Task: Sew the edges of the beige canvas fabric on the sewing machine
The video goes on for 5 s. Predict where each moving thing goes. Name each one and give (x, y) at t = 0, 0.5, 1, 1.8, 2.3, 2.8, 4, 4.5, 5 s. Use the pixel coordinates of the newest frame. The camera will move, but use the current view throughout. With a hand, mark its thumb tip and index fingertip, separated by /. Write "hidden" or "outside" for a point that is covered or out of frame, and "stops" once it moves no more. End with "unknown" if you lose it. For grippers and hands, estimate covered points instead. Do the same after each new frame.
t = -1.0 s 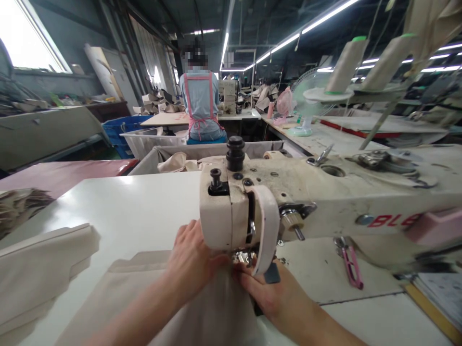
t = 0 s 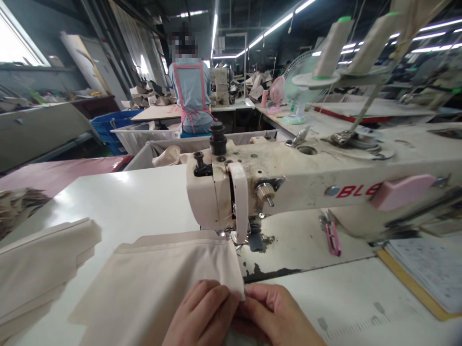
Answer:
beige canvas fabric piece: (159, 288) (159, 289) (158, 294) (159, 258) (159, 240) (192, 286) (202, 287) (195, 270) (190, 255)
left hand: (235, 316)/(242, 301) (238, 306)/(242, 300) (228, 293)/(234, 294) (215, 238)/(219, 243) (208, 218)/(217, 222) (209, 279)/(224, 254) (219, 242)/(220, 252) (213, 282)/(217, 278) (221, 303)/(229, 305)
right hand: (229, 306)/(228, 320) (245, 321)/(234, 311) (243, 302)/(229, 300) (235, 278)/(222, 270) (242, 275)/(223, 257) (238, 306)/(227, 280) unknown

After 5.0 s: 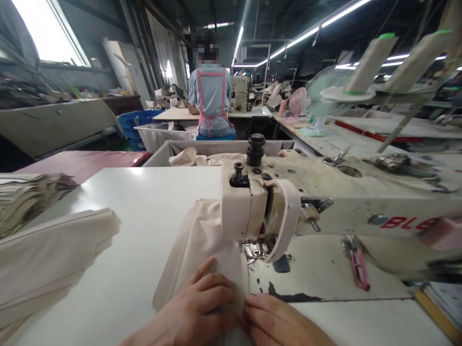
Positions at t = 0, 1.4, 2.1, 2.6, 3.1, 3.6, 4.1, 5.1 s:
beige canvas fabric piece: (204, 261) (184, 281) (185, 276) (183, 275) (183, 274) (180, 278) (179, 285) (175, 272)
left hand: (234, 320)/(242, 323) (223, 292)/(240, 271) (247, 265)/(249, 272) (250, 266)/(255, 274) (249, 268)/(251, 277) (239, 262)/(238, 271) (236, 259)/(239, 263) (231, 234)/(236, 242)
right hand: (259, 330)/(243, 319) (256, 325)/(238, 300) (254, 275)/(244, 278) (254, 271)/(252, 283) (255, 273)/(251, 282) (258, 292)/(251, 271) (253, 303)/(239, 275) (264, 293)/(242, 264)

